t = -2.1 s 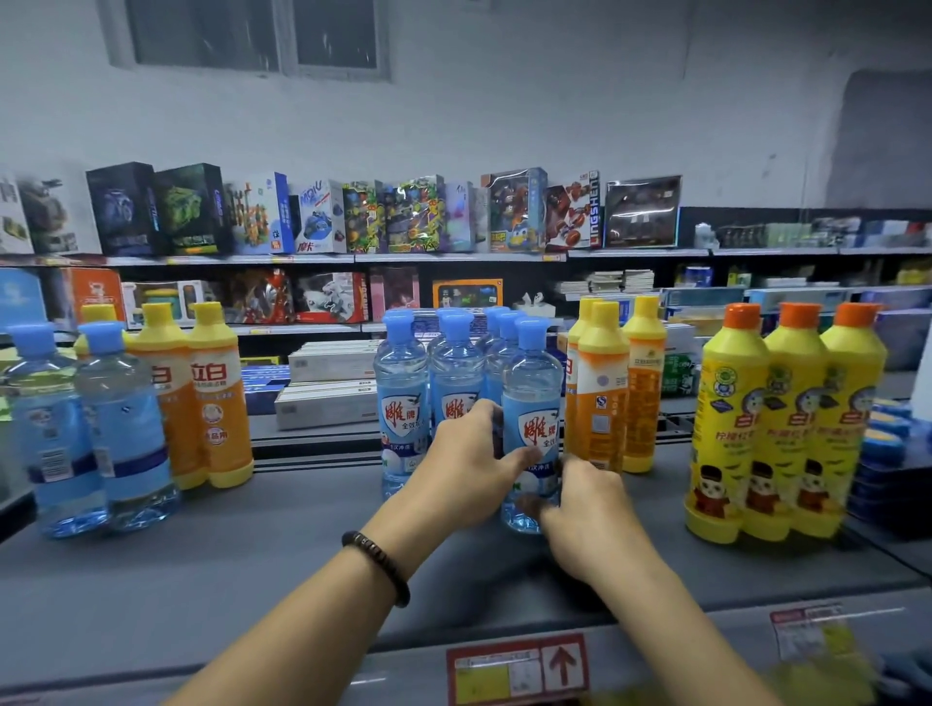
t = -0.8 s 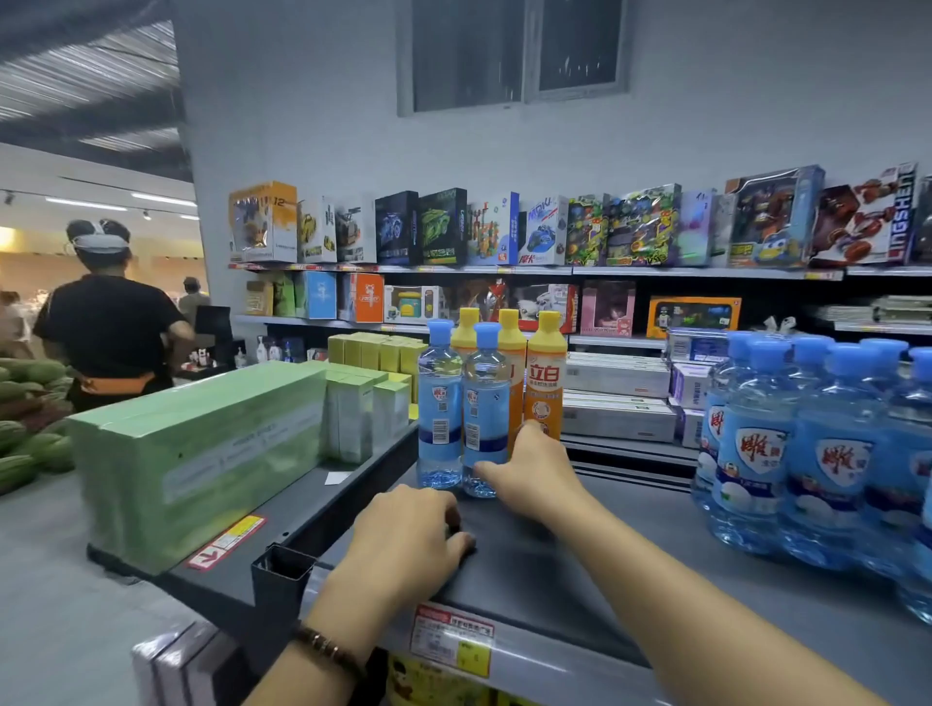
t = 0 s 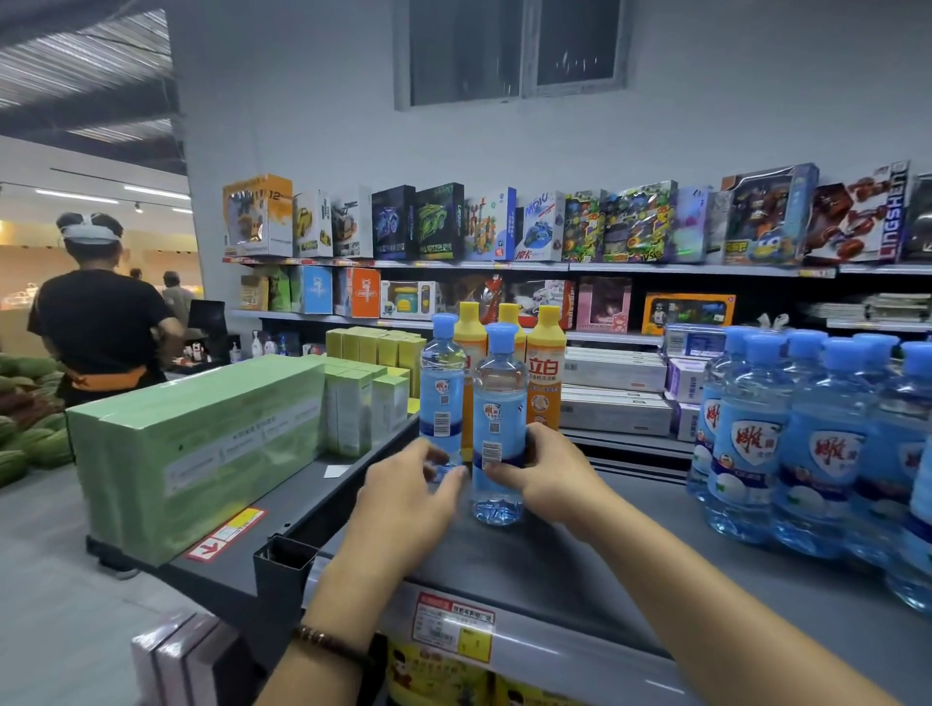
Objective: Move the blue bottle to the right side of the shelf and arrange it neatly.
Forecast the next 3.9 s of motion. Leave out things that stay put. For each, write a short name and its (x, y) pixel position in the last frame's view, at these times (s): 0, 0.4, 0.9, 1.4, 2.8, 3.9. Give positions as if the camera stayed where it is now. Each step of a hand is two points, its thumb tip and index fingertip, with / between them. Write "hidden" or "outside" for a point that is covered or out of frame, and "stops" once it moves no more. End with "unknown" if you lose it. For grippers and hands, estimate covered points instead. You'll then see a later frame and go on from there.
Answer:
clear blue detergent bottle: (498, 425) (516, 439) (509, 444) (542, 443) (835, 473) (851, 473)
left hand: (468, 466)/(451, 460) (554, 446)/(497, 421) (520, 441)/(511, 426) (555, 448)/(550, 423) (885, 481)/(848, 471) (509, 521)/(509, 500)
right hand: (479, 468)/(499, 442) (493, 500)/(523, 462) (509, 549)/(511, 498) (521, 545)/(543, 524) (860, 597)/(891, 578) (552, 507)/(575, 491)

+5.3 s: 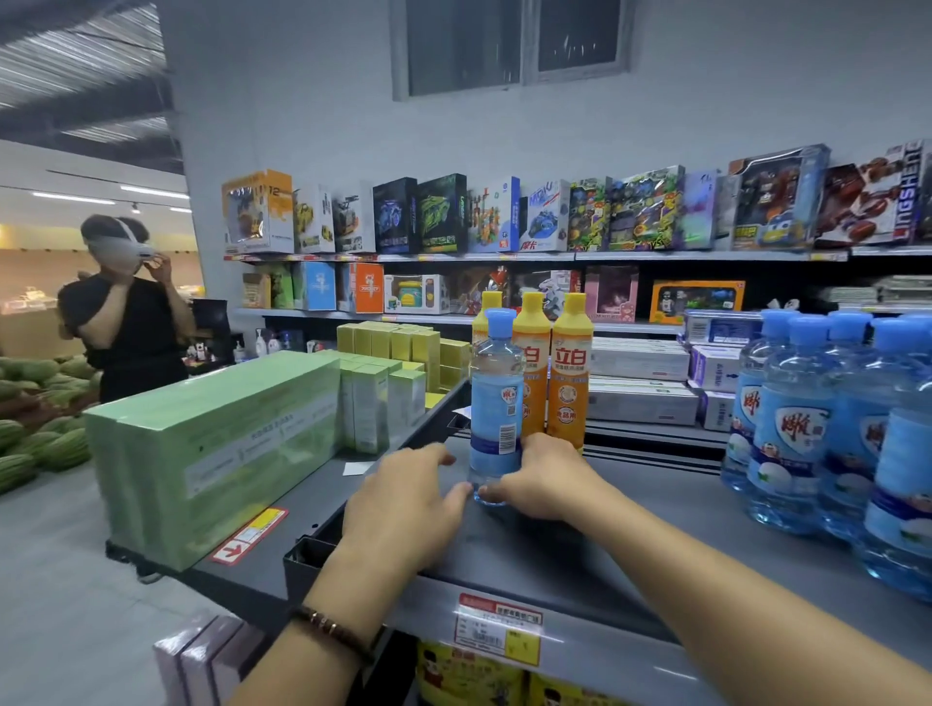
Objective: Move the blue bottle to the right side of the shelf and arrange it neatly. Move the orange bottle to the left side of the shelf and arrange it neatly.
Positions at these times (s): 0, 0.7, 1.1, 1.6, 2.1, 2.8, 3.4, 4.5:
clear blue detergent bottle: (497, 406) (566, 430) (573, 427) (613, 442) (739, 447) (839, 454) stops
left hand: (470, 478)/(453, 447) (592, 448)/(558, 428) (610, 438)/(574, 408) (613, 451)/(620, 420) (750, 469)/(751, 432) (855, 487)/(810, 444) outside outside
right hand: (467, 492)/(501, 464) (551, 526)/(573, 514) (548, 537)/(558, 507) (596, 542)/(605, 506) (710, 554)/(743, 523) (847, 568)/(874, 552) outside outside

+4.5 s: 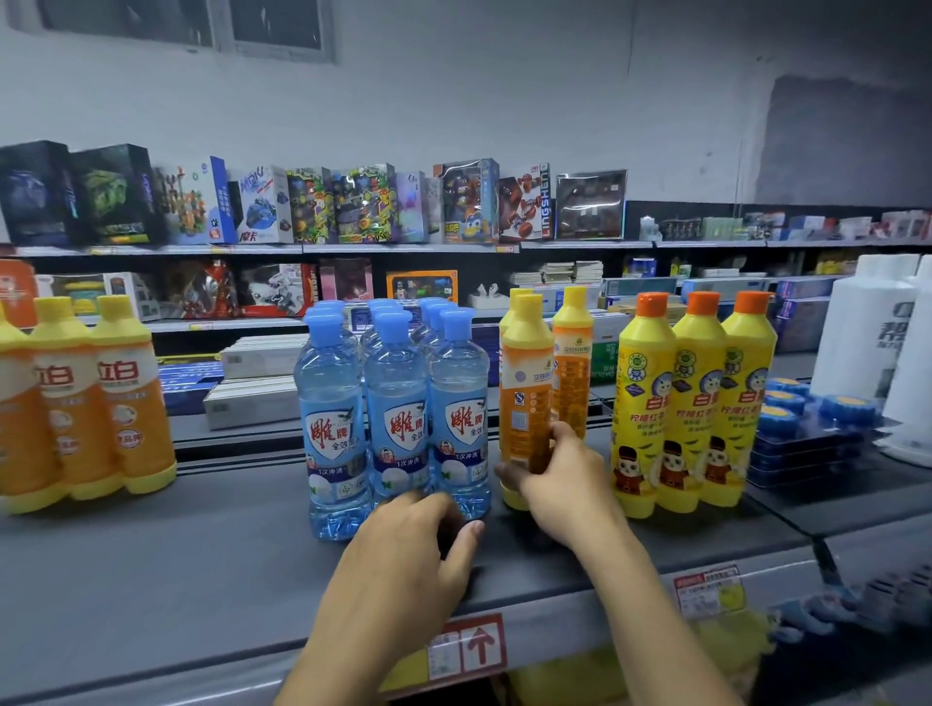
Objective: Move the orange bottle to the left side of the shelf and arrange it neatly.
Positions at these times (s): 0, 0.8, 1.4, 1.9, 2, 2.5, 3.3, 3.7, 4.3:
orange bottle with yellow cap: (526, 402) (475, 424) (403, 442) (234, 442) (198, 443) (90, 429) (102, 410) (96, 416) (55, 415)
left hand: (484, 513)/(462, 527) (522, 454)/(480, 426) (411, 479)/(403, 436) (177, 474)/(176, 430) (127, 477)/(130, 431) outside outside outside (258, 520)/(251, 506)
right hand: (497, 462)/(527, 434) (457, 526)/(503, 477) (375, 559)/(400, 488) (136, 556)/(183, 507) (96, 556)/(139, 524) outside/(18, 500) outside/(19, 482) outside/(11, 479) (350, 505)/(350, 511)

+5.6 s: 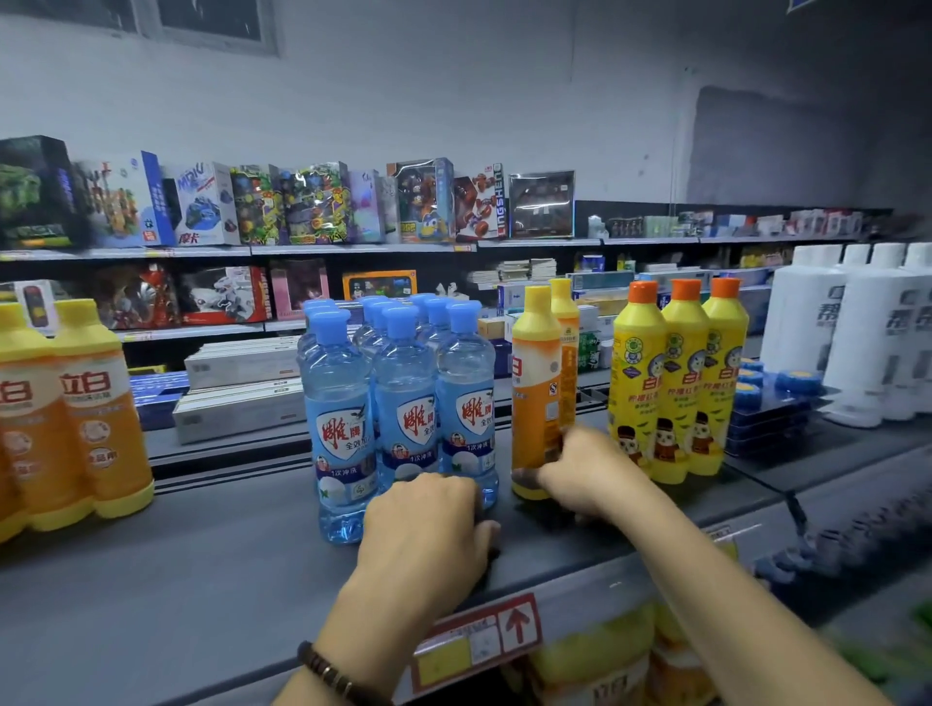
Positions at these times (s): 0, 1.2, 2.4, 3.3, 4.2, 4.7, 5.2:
orange bottle with yellow cap: (12, 429) (12, 429) (12, 429) (3, 441) outside stops
orange bottle with yellow cap: (536, 393) (539, 418) (6, 454) (10, 435) outside stops
left hand: (501, 515)/(475, 509) (552, 408)/(528, 385) outside outside (294, 501)/(276, 480) (598, 443)/(574, 429) (576, 403)/(547, 400)
right hand: (508, 472)/(545, 448) (513, 524)/(530, 491) outside/(59, 540) outside/(34, 492) (293, 467)/(318, 488) (582, 485)/(602, 496) (592, 480)/(613, 501)

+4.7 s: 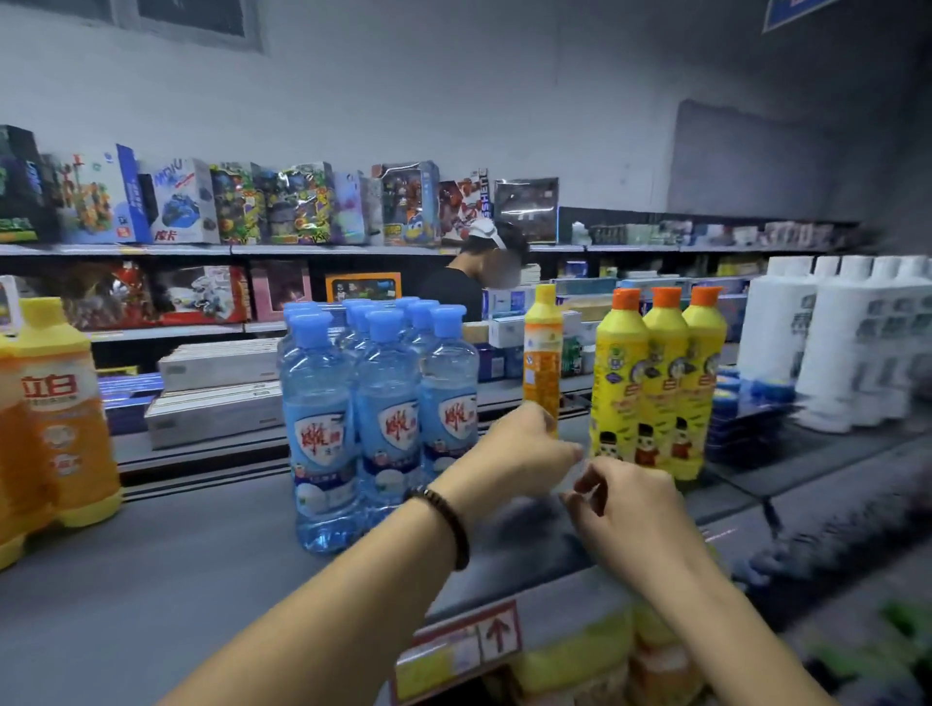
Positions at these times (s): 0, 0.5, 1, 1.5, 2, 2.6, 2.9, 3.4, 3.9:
orange bottle with yellow cap: (542, 364) (534, 365) (541, 381) (524, 420) (415, 447) (165, 471) (82, 476) (30, 447) (37, 432)
left hand: (580, 449)/(556, 434) (558, 408)/(530, 405) (564, 432)/(544, 417) (539, 490)/(534, 467) (425, 476)/(396, 447) (168, 474)/(181, 426) (71, 479)/(103, 420) outside outside
right hand: (563, 491)/(584, 502) (574, 486)/(594, 506) (580, 487)/(588, 499) (554, 518)/(542, 493) (400, 570)/(442, 526) (181, 598)/(217, 554) (61, 611)/(102, 547) outside/(47, 494) outside/(59, 492)

